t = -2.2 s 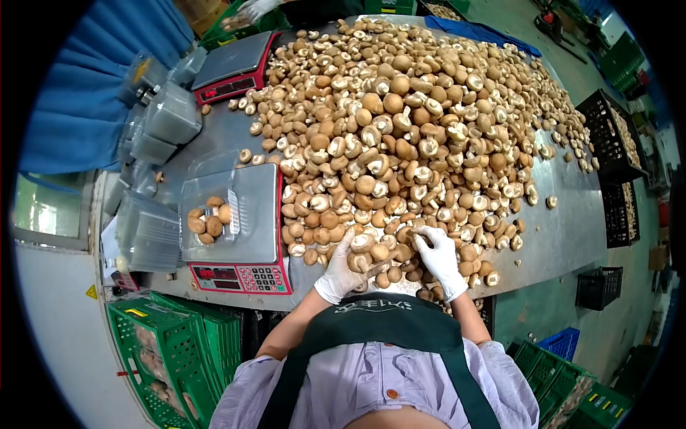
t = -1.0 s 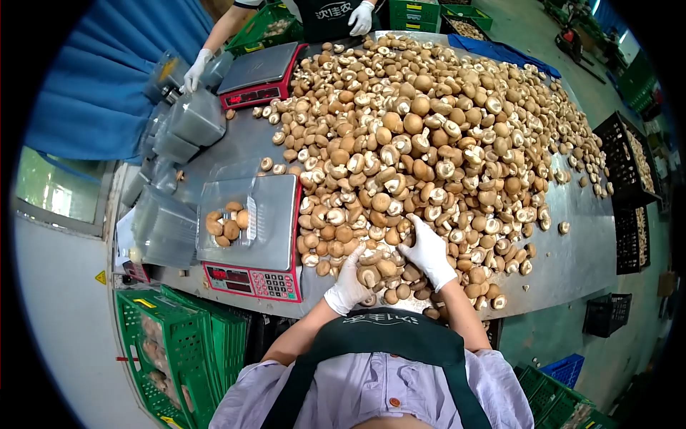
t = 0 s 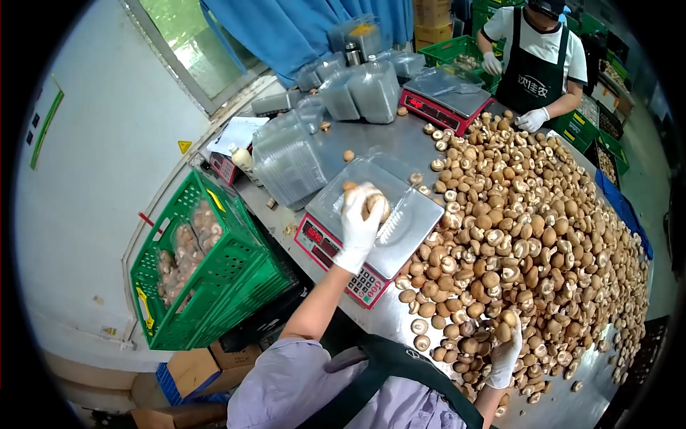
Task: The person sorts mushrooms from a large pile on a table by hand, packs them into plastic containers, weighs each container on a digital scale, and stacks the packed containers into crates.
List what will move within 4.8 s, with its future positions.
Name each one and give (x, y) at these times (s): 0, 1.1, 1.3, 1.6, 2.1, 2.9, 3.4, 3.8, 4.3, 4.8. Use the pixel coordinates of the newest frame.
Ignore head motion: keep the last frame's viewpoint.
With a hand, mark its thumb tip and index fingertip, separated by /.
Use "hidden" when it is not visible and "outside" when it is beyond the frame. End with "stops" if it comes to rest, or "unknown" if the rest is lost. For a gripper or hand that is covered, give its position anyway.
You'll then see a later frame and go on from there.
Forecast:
large brown mushroom: (504, 330) (516, 389) outside outside hidden hidden hidden hidden hidden hidden
left hand: (383, 201)/(380, 191) (461, 348)/(477, 339) (463, 355)/(478, 349) (463, 347)/(477, 341) (425, 350)/(447, 340) (478, 348)/(483, 337) (463, 334)/(469, 338) (466, 344)/(472, 341) (466, 332)/(473, 336) (464, 337)/(473, 337)
right hand: (515, 329)/(513, 311) (509, 392)/(526, 385) outside outside (501, 409)/(508, 408) (521, 378)/(526, 373) (516, 341)/(519, 336) (513, 338)/(522, 337) (498, 335)/(506, 327) (523, 327)/(529, 321)

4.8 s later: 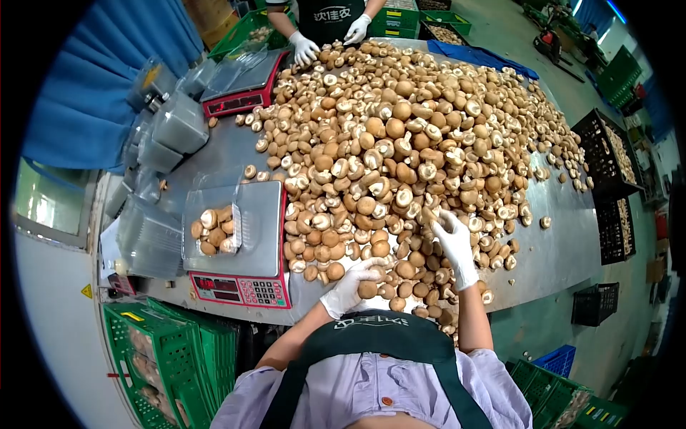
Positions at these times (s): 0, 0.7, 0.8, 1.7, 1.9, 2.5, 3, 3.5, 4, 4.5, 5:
clear plastic clamshell container: (214, 225) (214, 225) (214, 225) (214, 225) (214, 225) (214, 225) (214, 225) (214, 225) (214, 225) (210, 224) (192, 230)
handful of brown mushrooms: (213, 227) (213, 227) (213, 227) (213, 227) (213, 227) (213, 227) (213, 227) (213, 227) (213, 227) (225, 219) (231, 223)
handful of brown mushrooms: (371, 284) (371, 283) (372, 281) (371, 267) (373, 263) (306, 263) (175, 230) (190, 230) (190, 230) (196, 226) (184, 231)
left hand: (378, 273)/(389, 266) (373, 259)/(388, 261) (373, 258)/(387, 260) (353, 241)/(389, 245) (357, 237)/(391, 240) (306, 250)/(319, 242) (180, 227)/(171, 218) (160, 236)/(163, 229) (177, 230)/(173, 217) (213, 253)/(216, 244) (150, 239)/(150, 230)
right hand: (432, 223)/(435, 212) (465, 200)/(484, 186) (465, 203)/(482, 188) (463, 213)/(453, 215) (422, 237)/(421, 245) (397, 256)/(402, 250) (348, 254)/(353, 249) (282, 238)/(288, 233) (239, 227)/(242, 224) (255, 224)/(258, 220) (243, 167)/(254, 161)

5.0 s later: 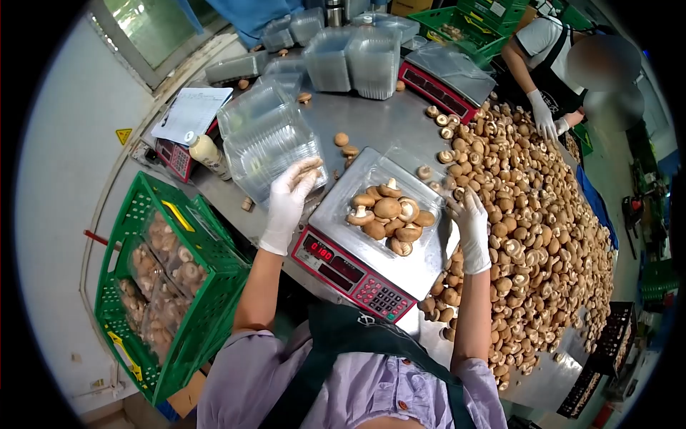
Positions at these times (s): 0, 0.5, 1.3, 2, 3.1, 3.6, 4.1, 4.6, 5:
clear plastic clamshell container: (390, 212) (386, 212) (381, 261) (391, 247) (163, 348) hidden hidden hidden hidden
clear plastic clamshell container: hidden hidden hidden hidden hidden hidden hidden (245, 118) (335, 144)
handful of brown mushrooms: (401, 219) (399, 214) (394, 261) (407, 250) (165, 348) hidden hidden hidden hidden
handful of brown mushrooms: (377, 204) (374, 204) (366, 255) (373, 237) (157, 347) hidden hidden hidden hidden
left hand: (314, 173)/(317, 159) (342, 218)/(341, 203) (338, 226)/(345, 220) (358, 273)/(369, 230) (145, 351)/(147, 356) (246, 175)/(248, 153) (254, 155)/(250, 162) (233, 118)/(238, 108) (353, 204)/(368, 191)
right hand: (467, 191)/(465, 185) (422, 258)/(436, 242) (441, 258)/(437, 249) (396, 284)/(406, 262) (365, 290)/(363, 287) (405, 292)/(406, 288) (438, 321)/(439, 322) (451, 338)/(451, 337) (472, 341)/(472, 340)

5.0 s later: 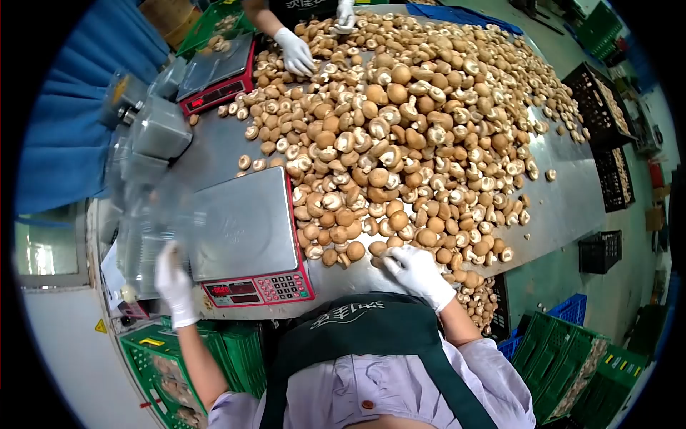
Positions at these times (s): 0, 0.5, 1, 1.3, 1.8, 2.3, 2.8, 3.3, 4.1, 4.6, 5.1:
clear plastic clamshell container: (166, 220) (222, 234) (218, 240) stops
handful of brown mushrooms: hidden hidden hidden (340, 220) (341, 241) (357, 260) (357, 261) (348, 258) (342, 250) (341, 259) (334, 258)
left hand: (174, 258)/(171, 243) (248, 264)/(242, 253) (331, 207)/(329, 194) (348, 226)/(346, 217) (322, 236)/(340, 226) (348, 266)/(361, 233) (355, 250)/(367, 244) (333, 235)/(361, 239) (335, 239)/(347, 235) (328, 247)/(352, 228) (320, 243)/(342, 223)
right hand: (385, 261)/(388, 258) (399, 225)/(400, 221) (363, 208)/(355, 194) (395, 226)/(399, 210) (400, 215)/(398, 209) (385, 229)/(386, 212) (386, 208)/(397, 197) (364, 191)/(358, 178) (375, 185)/(376, 179) (361, 214)/(364, 190) (380, 223)/(374, 208)

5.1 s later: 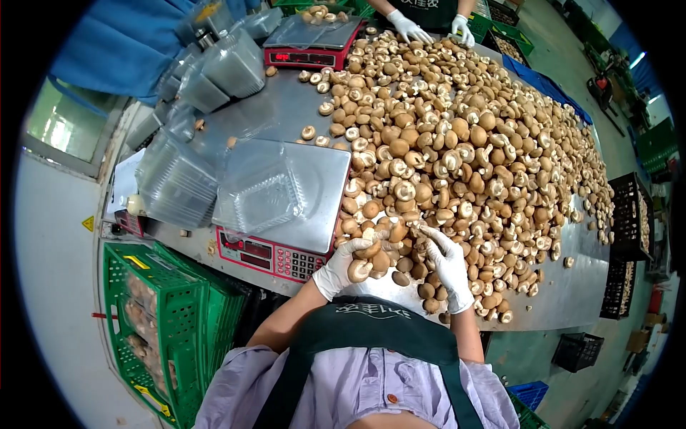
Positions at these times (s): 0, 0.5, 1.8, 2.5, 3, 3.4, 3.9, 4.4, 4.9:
handful of brown mushrooms: (369, 258) (363, 244) (259, 201) stops
small brown mushroom: (418, 231) (436, 230) (529, 352) hidden hidden hidden hidden hidden hidden
left hand: (366, 240)/(390, 230) (363, 240)/(375, 227) (379, 263)/(385, 251) (387, 277)/(400, 246) (369, 257)/(389, 239) (373, 251)/(379, 237) (377, 253)/(381, 235) (372, 257)/(376, 244) (394, 264)/(394, 246)
right hand: (424, 244)/(423, 228) (429, 240)/(444, 221) (525, 346)/(535, 349) (424, 260)/(433, 240) (484, 256)/(474, 251) (403, 254)/(411, 243) (400, 251)/(404, 244) (392, 264)/(401, 244) (451, 276)/(471, 255)

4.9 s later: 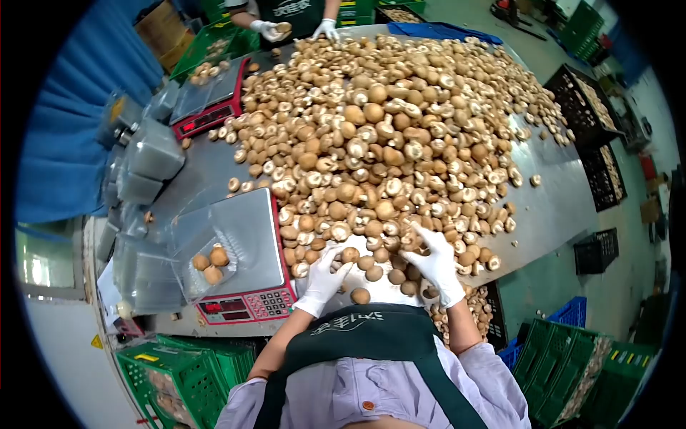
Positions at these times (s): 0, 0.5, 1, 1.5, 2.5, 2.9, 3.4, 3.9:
small brown mushroom: (411, 240) (525, 281) hidden hidden hidden hidden hidden hidden
handful of brown mushrooms: hidden hidden hidden (347, 261) (336, 280) stops
left hand: (350, 267)/(343, 251) (350, 263)/(343, 240) (360, 258)/(377, 257) (354, 248)/(354, 234) (333, 252)/(345, 245) (334, 258)/(351, 258) (321, 248)/(354, 256) (332, 264)/(354, 257)
right hand: (405, 254)/(415, 226) (524, 285)/(543, 281) (383, 277)/(384, 249) (384, 225)/(385, 201) (364, 218)/(379, 211) (340, 222)/(360, 210) (342, 252)/(343, 229) (356, 219)/(357, 200)

